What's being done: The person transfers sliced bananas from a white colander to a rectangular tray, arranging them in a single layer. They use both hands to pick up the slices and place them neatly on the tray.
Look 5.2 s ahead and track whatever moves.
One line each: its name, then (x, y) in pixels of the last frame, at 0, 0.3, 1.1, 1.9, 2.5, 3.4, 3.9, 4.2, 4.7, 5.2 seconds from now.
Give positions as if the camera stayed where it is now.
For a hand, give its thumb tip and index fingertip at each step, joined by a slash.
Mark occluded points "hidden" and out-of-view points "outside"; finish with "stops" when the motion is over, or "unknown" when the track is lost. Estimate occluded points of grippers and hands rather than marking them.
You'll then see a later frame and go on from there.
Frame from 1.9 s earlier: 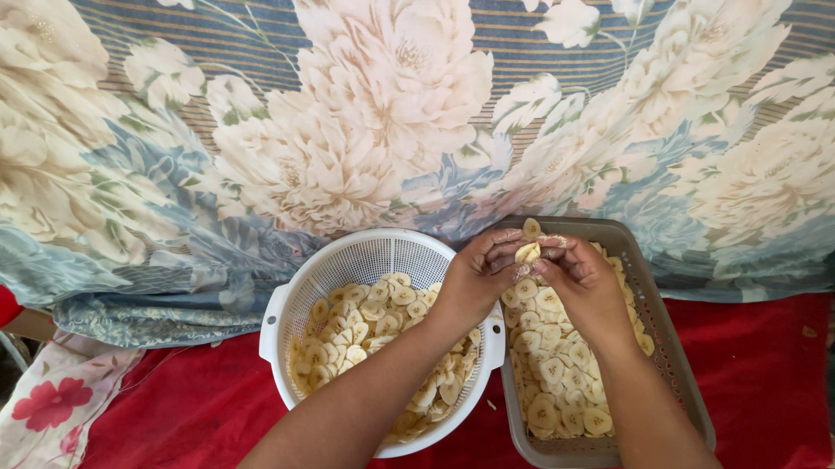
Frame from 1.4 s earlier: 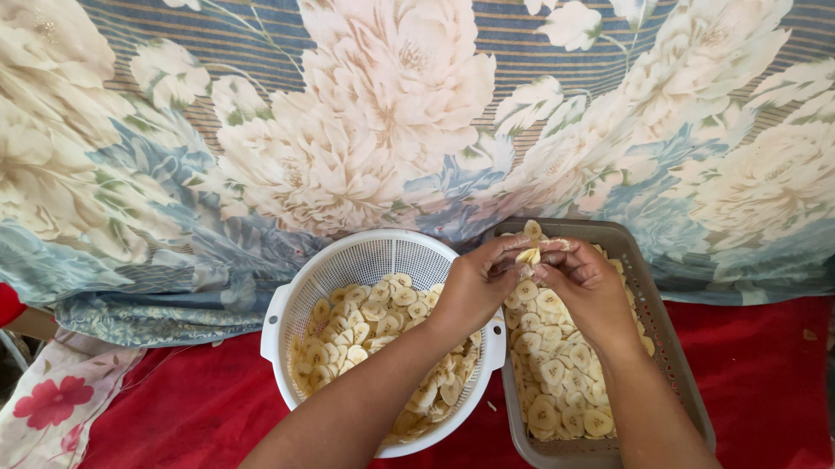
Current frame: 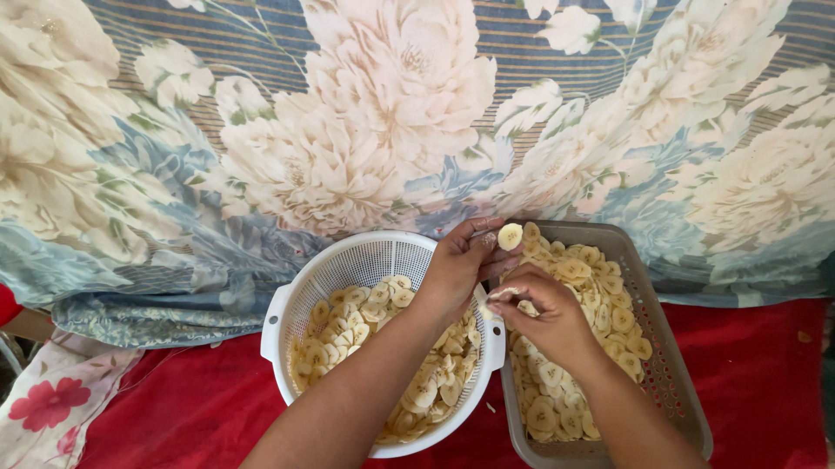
small stack of banana slices: (510, 236) (506, 232) (533, 253) (562, 265) hidden hidden hidden hidden hidden hidden
small clump of banana slices: hidden hidden hidden hidden hidden (472, 280) (502, 256) (508, 259) (490, 244) (487, 238)
left hand: (489, 235)/(503, 224) (487, 233)/(499, 222) (519, 270)/(524, 240) (527, 269)/(533, 240) (424, 390)/(453, 346) (465, 261)/(485, 265) (524, 271)/(511, 240) (525, 269)/(521, 239) (503, 250)/(499, 226) (482, 230)/(489, 215)
right hand: (492, 308)/(493, 294) (496, 311)/(490, 300) (545, 261)/(544, 250) (558, 277)/(556, 265) (591, 268)/(589, 269) (503, 322)/(496, 291) (557, 267)/(561, 259) (546, 277)/(551, 266) (603, 255)/(599, 250) (533, 292)/(543, 280)

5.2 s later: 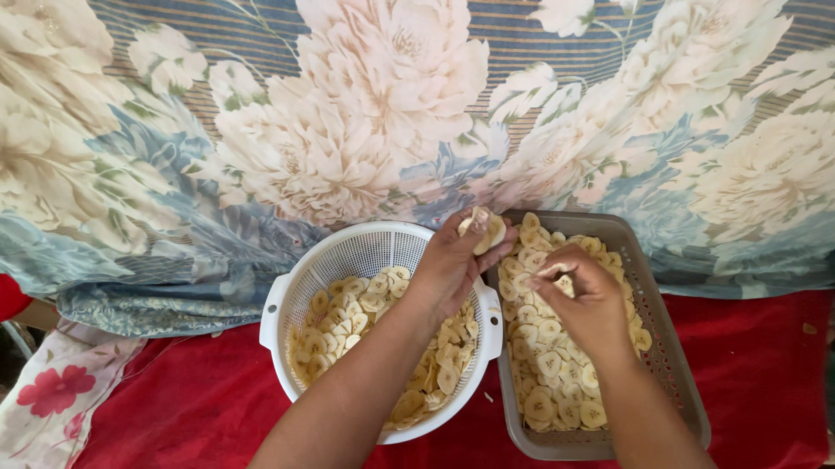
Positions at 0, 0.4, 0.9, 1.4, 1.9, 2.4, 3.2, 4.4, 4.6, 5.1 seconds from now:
small clump of banana slices: (484, 231) (493, 230) (514, 244) (520, 242) (522, 243) (526, 248) (505, 245) (516, 267) hidden hidden
left hand: (479, 222)/(486, 207) (472, 220)/(495, 212) (502, 239)/(526, 224) (522, 261)/(528, 223) (503, 240)/(529, 228) (512, 245)/(533, 232) (492, 229)/(521, 219) (507, 236)/(538, 229) (492, 224)/(492, 209) (449, 373)/(433, 353)
right hand: (529, 283)/(539, 272) (505, 287)/(506, 259) (529, 266)/(531, 250) (553, 255)/(556, 236) (573, 248)/(576, 234) (530, 271)/(536, 239) (571, 251)/(570, 237) (527, 276)/(530, 253) (525, 279)/(523, 263) (482, 292)/(480, 278)

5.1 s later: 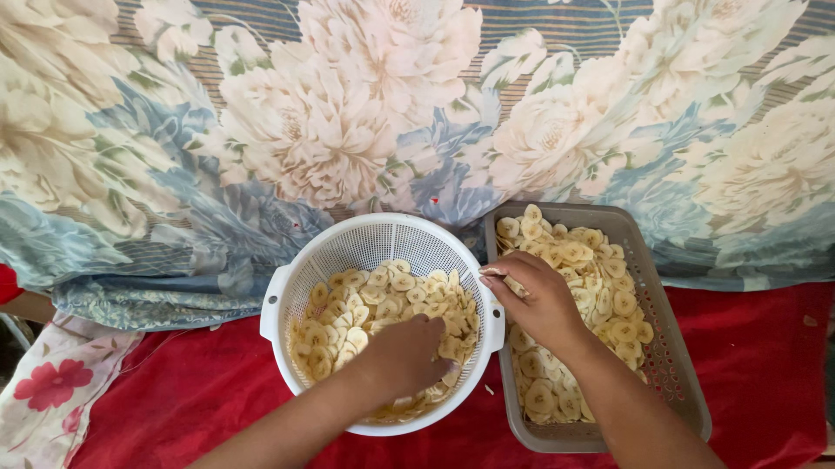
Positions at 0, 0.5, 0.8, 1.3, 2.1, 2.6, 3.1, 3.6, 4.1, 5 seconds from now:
large clump of banana slices: hidden hidden hidden (424, 329) (464, 312) (446, 302) (441, 293) (488, 259) (491, 243) (502, 238)
left hand: (450, 364)/(435, 344) (460, 366)/(468, 328) (459, 375)/(467, 338) (429, 323)/(441, 285) (456, 299)/(481, 269) (431, 286)/(459, 252) (424, 274)/(452, 239) (476, 239)/(489, 219) (476, 231)/(479, 209) (485, 230)/(492, 224)
right hand: (484, 283)/(483, 269) (489, 289)/(484, 276) (488, 291)/(484, 278) (489, 292)/(483, 280) (490, 277)/(486, 259) (482, 297)/(477, 266) (471, 306)/(477, 298) (570, 239)/(567, 226) (530, 263)/(527, 240) (544, 254)/(546, 230)

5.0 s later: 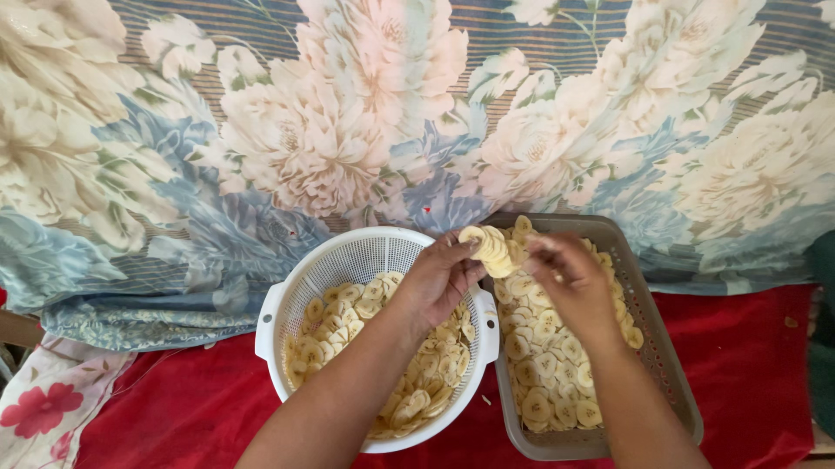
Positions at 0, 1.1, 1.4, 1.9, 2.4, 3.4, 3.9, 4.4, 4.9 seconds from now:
large clump of banana slices: (489, 249) (490, 277) (493, 268) (501, 271) (503, 270) (503, 268) (503, 264) (505, 267) (494, 262)
left hand: (473, 241)/(480, 235) (489, 255)/(506, 252) (483, 274)/(507, 239) (499, 274)/(511, 248) (503, 274)/(513, 246) (500, 276)/(509, 241) (498, 261)/(515, 238) (499, 265)/(511, 245) (492, 252)/(497, 244)
right hand: (530, 262)/(530, 240) (570, 243)/(576, 233) (538, 256)/(537, 246) (517, 279)/(510, 258) (513, 284)/(509, 253) (513, 282)/(512, 249) (552, 256)/(546, 238) (510, 275)/(514, 248) (563, 253)/(559, 234)

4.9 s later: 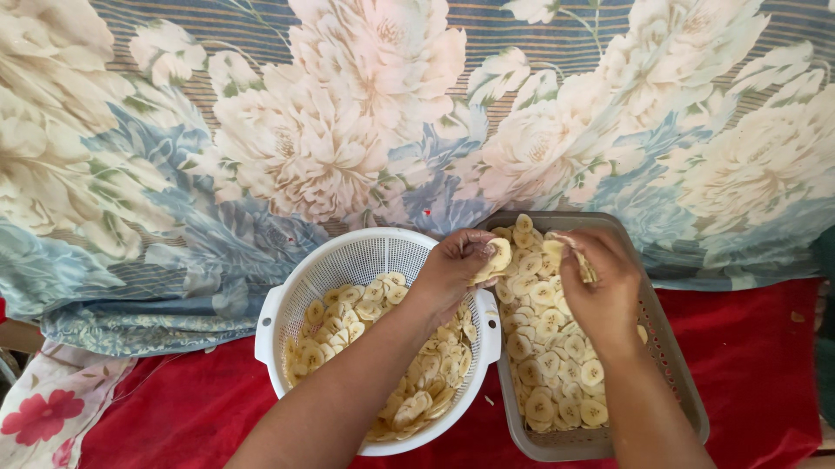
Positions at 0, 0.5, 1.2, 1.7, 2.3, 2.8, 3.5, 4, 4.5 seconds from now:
large clump of banana slices: (493, 261) (509, 269) (503, 258) (504, 256) (506, 251) (511, 249) (508, 253) (504, 262) (512, 262)
left hand: (490, 251)/(496, 242) (504, 262)/(511, 256) (500, 274)/(510, 232) (495, 271)/(507, 229) (510, 267)/(508, 220) (497, 268)/(502, 220) (499, 266)/(501, 224) (502, 264)/(505, 229) (504, 261)/(510, 231)
right hand: (562, 251)/(557, 232) (533, 257)/(537, 248) (512, 276)/(508, 253) (568, 247)/(565, 234) (514, 265)/(519, 246) (550, 249)/(548, 234) (539, 255)/(533, 235) (515, 270)/(516, 243) (540, 257)/(542, 243)

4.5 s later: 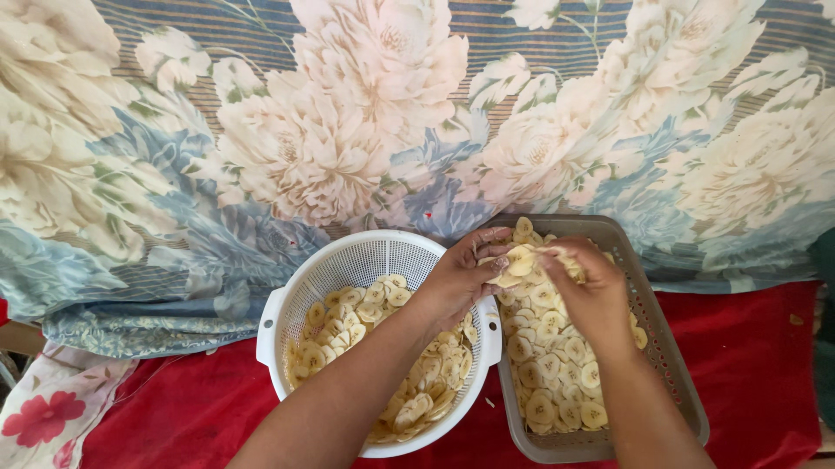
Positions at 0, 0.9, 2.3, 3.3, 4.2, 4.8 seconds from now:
large clump of banana slices: (513, 264) (507, 267) (503, 265) (500, 269) (495, 275) (503, 265)
left hand: (505, 263)/(511, 234) (511, 279)/(515, 237) (492, 256)/(500, 251) (499, 256)/(504, 252) (504, 270)/(505, 253) (492, 271)/(499, 230)
right hand: (541, 259)/(543, 246) (532, 266)/(537, 256) (518, 276)/(527, 263) (515, 271)/(517, 255) (529, 262)/(527, 250) (575, 247)/(573, 226)

